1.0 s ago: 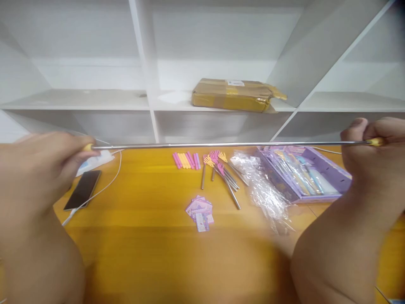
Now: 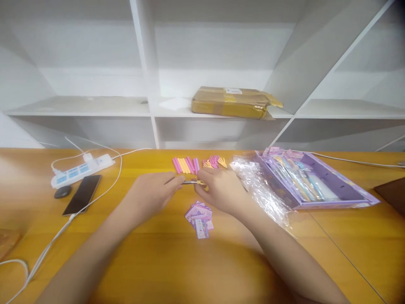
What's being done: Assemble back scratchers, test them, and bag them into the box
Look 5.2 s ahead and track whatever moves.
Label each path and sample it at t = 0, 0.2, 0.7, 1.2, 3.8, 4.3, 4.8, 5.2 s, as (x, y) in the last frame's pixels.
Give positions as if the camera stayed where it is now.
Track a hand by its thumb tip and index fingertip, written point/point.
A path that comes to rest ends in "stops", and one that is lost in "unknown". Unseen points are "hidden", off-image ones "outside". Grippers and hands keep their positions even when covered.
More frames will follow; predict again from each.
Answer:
yellow telescopic back scratcher: (188, 182) (186, 184) (185, 187) (186, 187) (214, 146) (204, 146) (195, 146) (202, 147)
left hand: (177, 187)/(178, 185) (176, 187)/(178, 185) (175, 191)/(174, 188) (178, 192)/(172, 191) unknown
right hand: (200, 181)/(203, 185) (196, 185)/(203, 188) (201, 188)/(207, 191) (196, 184)/(206, 189) (341, 136)/(363, 148) (323, 137)/(341, 148) (297, 138)/(308, 147) (295, 138)/(305, 148)

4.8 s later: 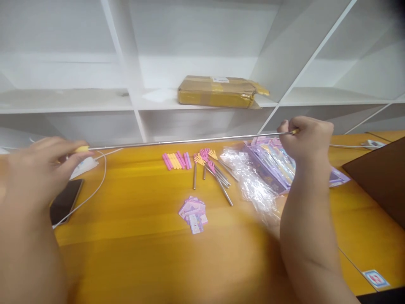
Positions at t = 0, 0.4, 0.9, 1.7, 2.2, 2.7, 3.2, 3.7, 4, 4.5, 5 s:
yellow telescopic back scratcher: (184, 141) (190, 141) (178, 147) (186, 152) (185, 152) (189, 165) (179, 182) (177, 181) (181, 181) (177, 186) (177, 183)
left hand: (87, 147)/(86, 147) (97, 148)/(95, 151) (121, 154)/(120, 156) (134, 160)/(131, 164) (129, 161)/(122, 168) (147, 177)/(140, 178) (173, 187)/(161, 190) (168, 186)/(173, 180) (169, 188)/(180, 180) (181, 191)/(179, 191) (175, 185)/(164, 191)
right hand: (283, 126)/(294, 135) (281, 127)/(291, 136) (240, 137)/(243, 143) (237, 135)/(241, 146) (242, 134)/(249, 146) (229, 143)/(233, 153) (191, 173)/(192, 176) (192, 178)/(190, 183) (192, 177)/(188, 180) (194, 184)/(188, 186) (193, 178)/(188, 176)

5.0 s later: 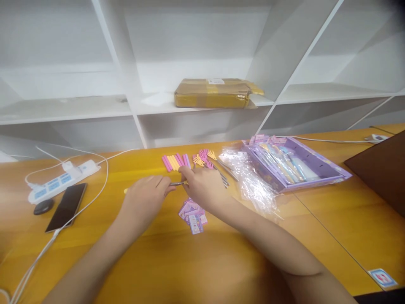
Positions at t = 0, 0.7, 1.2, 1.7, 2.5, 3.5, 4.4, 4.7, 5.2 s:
yellow telescopic back scratcher: (175, 184) (165, 158) (180, 152) (193, 147) (193, 147) (200, 148) (185, 153) (181, 166) (179, 175)
left hand: (173, 186)/(163, 192) (107, 159)/(99, 175) (61, 157)/(50, 176) (59, 161)/(54, 175) (79, 164)/(63, 177) (86, 168)/(87, 168) unknown
right hand: (191, 179)/(186, 177) (226, 145)/(217, 138) (275, 128)/(272, 131) (294, 121)/(285, 121) (287, 122)/(281, 124) (297, 123)/(290, 123) (246, 138)/(243, 137) (216, 152)/(216, 151) (210, 159)/(209, 159)

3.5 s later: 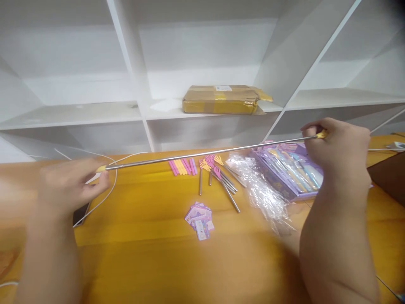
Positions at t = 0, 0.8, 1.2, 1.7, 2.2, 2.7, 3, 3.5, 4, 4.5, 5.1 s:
yellow telescopic back scratcher: (209, 153) (193, 158) (190, 171) (187, 179) (187, 186) (184, 189) (186, 189) (184, 188) (186, 225) (191, 230) (221, 204)
clear plastic sleeve bag: hidden hidden hidden hidden hidden hidden (273, 208) (270, 201) (197, 236) (185, 221) (152, 191)
right hand: (310, 130)/(302, 130) (256, 144)/(252, 143) (224, 158)/(225, 157) (218, 165)/(217, 164) (217, 177)/(210, 165) (262, 182)/(262, 178) (261, 185)/(273, 181) (270, 176)/(272, 182) (196, 215)/(193, 215) (201, 226)/(198, 226) (220, 202)/(211, 206)

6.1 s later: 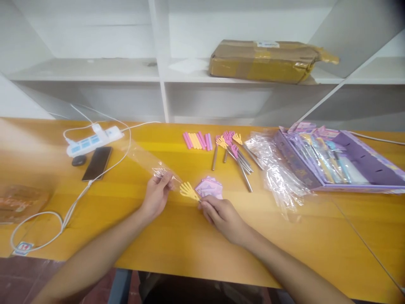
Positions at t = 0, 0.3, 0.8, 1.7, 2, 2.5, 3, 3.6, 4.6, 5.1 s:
yellow telescopic back scratcher: (204, 204) (212, 202) (207, 201) (206, 203) (207, 204) (191, 186) (178, 180) (171, 182) (176, 180) (180, 183)
clear plastic sleeve bag: (154, 168) (156, 170) (158, 169) (159, 167) (160, 169) (152, 163) (153, 165) (168, 178) (174, 178) (178, 178)
left hand: (171, 173)/(169, 180) (172, 173)/(169, 178) (170, 173)/(170, 179) (178, 179)/(176, 182) (186, 187)/(183, 184) (176, 176)/(174, 178) (177, 177)/(176, 177) (192, 195)/(193, 198) (194, 195)/(193, 196) (202, 218)/(200, 206)
right hand: (202, 202)/(204, 215) (211, 202)/(206, 207) (206, 202)/(202, 205) (204, 201)/(210, 213) (205, 200)/(199, 189) (206, 196)/(210, 207) (206, 198)/(210, 209) (199, 206)/(208, 209) (206, 210)/(204, 212) (202, 208)/(201, 209)

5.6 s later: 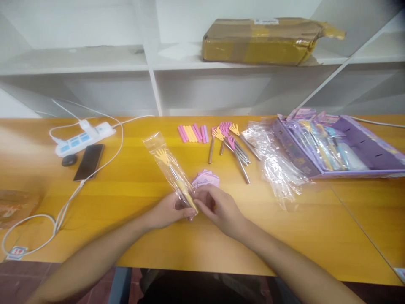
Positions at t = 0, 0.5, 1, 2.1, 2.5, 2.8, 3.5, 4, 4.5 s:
yellow telescopic back scratcher: (175, 180) (178, 182) (182, 186) (177, 193) (173, 203) (178, 214) (180, 236) (181, 237) (177, 243)
clear plastic sleeve bag: (171, 175) (175, 177) (179, 180) (175, 188) (171, 198) (177, 209) (180, 231) (181, 233) (177, 238)
small purple label card: hidden hidden (208, 194) (208, 194) (208, 194) (208, 190) (210, 190) (188, 211) (186, 215)
left hand: (197, 212)/(195, 203) (196, 216)/(196, 206) (197, 219)/(199, 217) (177, 182)/(178, 181) (160, 161)/(155, 158) (169, 167)/(165, 162) (181, 181)/(176, 187) (183, 182)/(176, 191) (184, 183)/(180, 191)
right hand: (197, 201)/(195, 195) (194, 208)/(197, 219) (196, 209)/(192, 231) (191, 222)/(195, 235) (187, 234)/(195, 235) (205, 199)/(211, 191) (208, 191)/(214, 187) (189, 208)/(183, 215) (185, 214)/(182, 221)

